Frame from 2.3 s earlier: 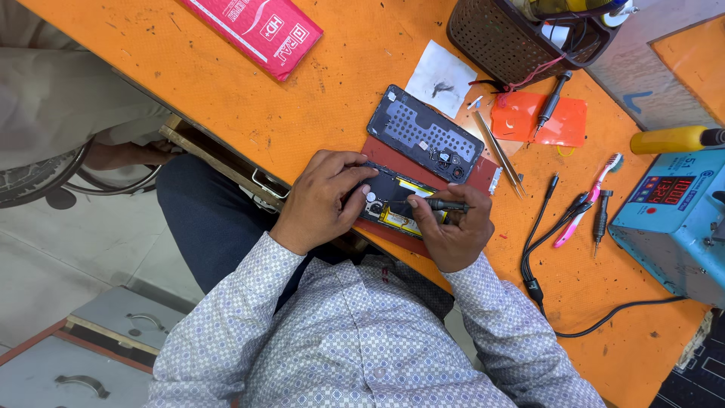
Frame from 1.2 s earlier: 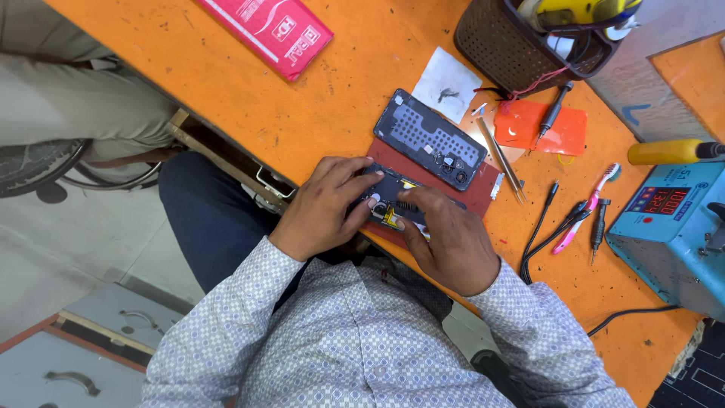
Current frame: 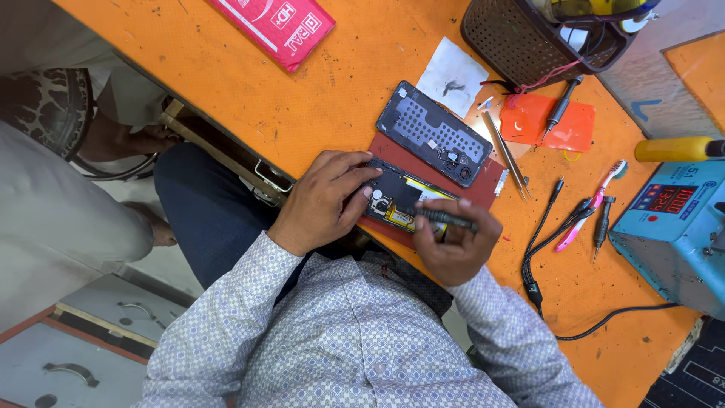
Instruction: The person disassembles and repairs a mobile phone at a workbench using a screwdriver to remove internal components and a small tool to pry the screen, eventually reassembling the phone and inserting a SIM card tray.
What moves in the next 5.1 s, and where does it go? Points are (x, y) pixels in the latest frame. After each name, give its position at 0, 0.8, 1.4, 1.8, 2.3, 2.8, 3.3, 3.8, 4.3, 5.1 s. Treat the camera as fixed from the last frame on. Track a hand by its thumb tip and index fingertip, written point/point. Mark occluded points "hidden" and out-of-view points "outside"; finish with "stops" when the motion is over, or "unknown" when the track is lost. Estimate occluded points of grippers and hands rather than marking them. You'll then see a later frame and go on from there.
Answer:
dark grey precision screwdriver: (439, 216) (429, 224) (404, 215) (401, 218) (486, 180) (442, 150) (471, 164) (442, 170) (411, 168) (362, 192)
left hand: (368, 191)/(376, 172) (364, 189)/(375, 170) (358, 189)/(372, 170) (359, 188)/(371, 169) (360, 186)/(371, 170) (358, 188)/(372, 171) (357, 186)/(368, 168) (347, 183)/(358, 165) (349, 186)/(357, 168) (364, 222)/(358, 167)
right hand: (422, 217)/(462, 203) (412, 225)/(447, 214) (388, 229)/(413, 210) (393, 238)/(414, 215) (482, 182)/(500, 181) (464, 161)/(467, 143) (446, 173)/(494, 140) (426, 178)/(470, 149) (393, 178)/(428, 147) (358, 210)/(370, 178)

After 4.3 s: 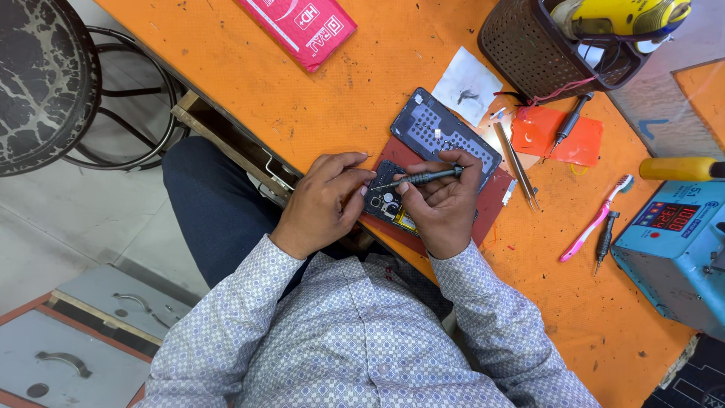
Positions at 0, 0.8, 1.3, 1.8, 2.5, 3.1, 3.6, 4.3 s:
dark grey precision screwdriver: (423, 177) (376, 198) (386, 199) (485, 158) (440, 181) (419, 206) (409, 192) (515, 133)
left hand: (362, 191)/(370, 174) (374, 227)/(371, 173) (370, 222)/(370, 175) (377, 226)/(373, 176) stops
right hand: (405, 186)/(441, 157) (370, 216)/(386, 185) (379, 206)/(392, 182) (467, 160)/(511, 136) (425, 183)/(460, 161) (405, 202)/(422, 191) (392, 211)/(413, 183) (493, 126)/(542, 107)

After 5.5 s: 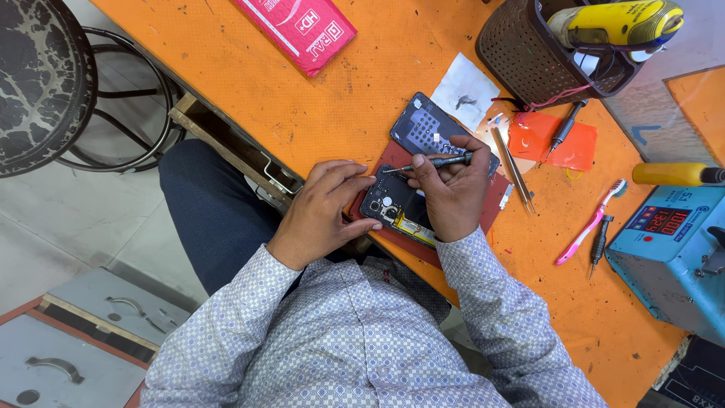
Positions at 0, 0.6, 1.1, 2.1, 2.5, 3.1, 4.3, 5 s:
dark grey precision screwdriver: (433, 163) (433, 164) (434, 166) (417, 174) (425, 171) (423, 172) (435, 170) (414, 219)
left hand: (375, 231)/(372, 180) (375, 230)/(371, 179) (375, 231)/(372, 180) (376, 232)/(373, 182) (376, 231)/(374, 181) (382, 237)/(376, 173) (386, 228)/(376, 173) (400, 277)/(392, 223)
right hand: (421, 156)/(452, 142) (422, 158)/(453, 142) (421, 160)/(455, 145) (405, 183)/(426, 156) (411, 177)/(440, 152) (409, 178)/(437, 152) (423, 170)/(458, 148) (408, 229)/(421, 211)

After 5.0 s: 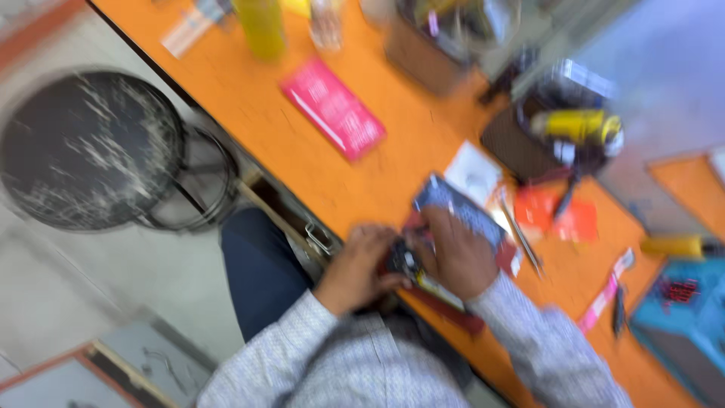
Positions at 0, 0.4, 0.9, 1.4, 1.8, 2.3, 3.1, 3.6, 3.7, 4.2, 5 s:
dark grey precision screwdriver: (417, 230) (439, 299) (476, 232) (515, 163) (501, 166) (453, 180) (424, 192) (422, 182) (430, 176) (429, 145) (427, 200)
left hand: (405, 286)/(397, 234) (430, 351)/(425, 299) (407, 277)/(398, 229) (402, 237)/(391, 183) (398, 235)/(391, 181) (397, 236)/(386, 180) (394, 235)/(386, 179) (395, 237)/(386, 182) (395, 237)/(386, 182) (392, 240)/(389, 180) (381, 228)/(388, 181)
right hand: (411, 239)/(423, 223) (438, 300)/(448, 278) (406, 231)/(418, 222) (494, 159)/(538, 144) (479, 164)/(522, 145) (433, 180)/(471, 159) (410, 191)/(423, 176) (410, 193)/(427, 168) (416, 181)/(439, 155) (413, 147)/(446, 122) (409, 209)/(440, 179)

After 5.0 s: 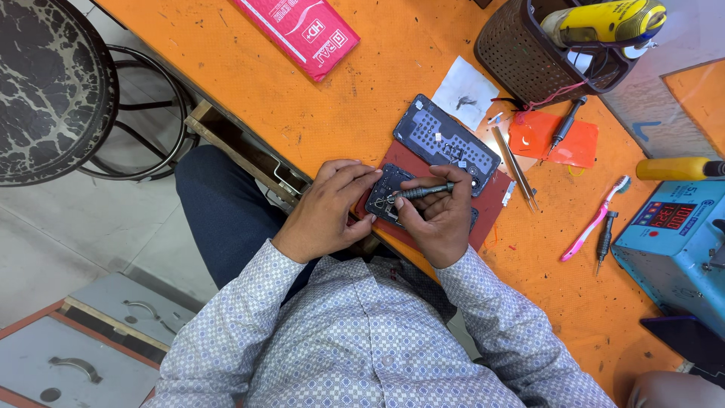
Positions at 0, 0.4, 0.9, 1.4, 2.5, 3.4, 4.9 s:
dark grey precision screwdriver: (419, 192) (417, 195) (374, 208) (392, 201) (427, 206) (383, 215) (516, 204)
left hand: (372, 221)/(378, 173) (372, 222)/(378, 174) (373, 225)/(377, 175) (373, 223)/(379, 174) (371, 222)/(377, 175) (372, 224)/(378, 175) (387, 223)/(389, 188)
right hand: (401, 201)/(432, 170) (399, 204)/(430, 176) (368, 216)/(380, 196) (379, 214)/(399, 188) (412, 214)/(443, 183) (390, 238)/(392, 224) (506, 199)/(543, 188)

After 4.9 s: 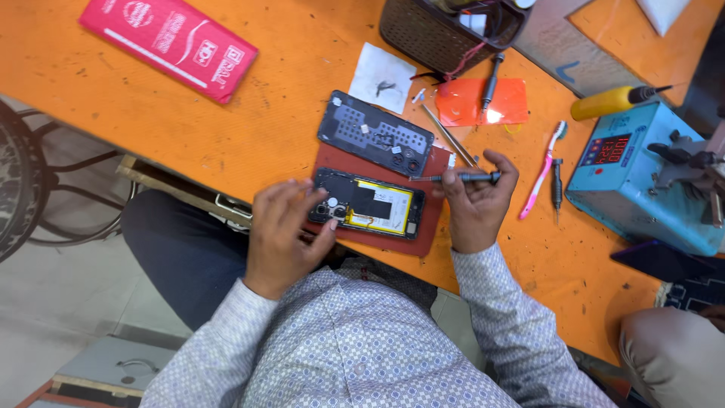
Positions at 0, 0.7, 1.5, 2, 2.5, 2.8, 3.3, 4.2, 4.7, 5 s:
dark grey precision screwdriver: (462, 177) (472, 197) (449, 195) (453, 187) (437, 144) (463, 183) (464, 195) stops
left hand: (332, 224)/(324, 191) (413, 241)/(413, 213) (411, 243)/(410, 214) (413, 245)/(411, 216) (410, 245)/(411, 216) (409, 243)/(409, 215) (410, 243)/(409, 215) (411, 244)/(409, 216) (413, 242)/(411, 214) (408, 203)/(414, 188)
right hand: (451, 174)/(485, 155) (462, 191)/(493, 180) (435, 210)/(461, 183) (435, 194)/(466, 174) (418, 145)/(456, 121) (449, 179)/(483, 162) (451, 192)/(482, 178) stops

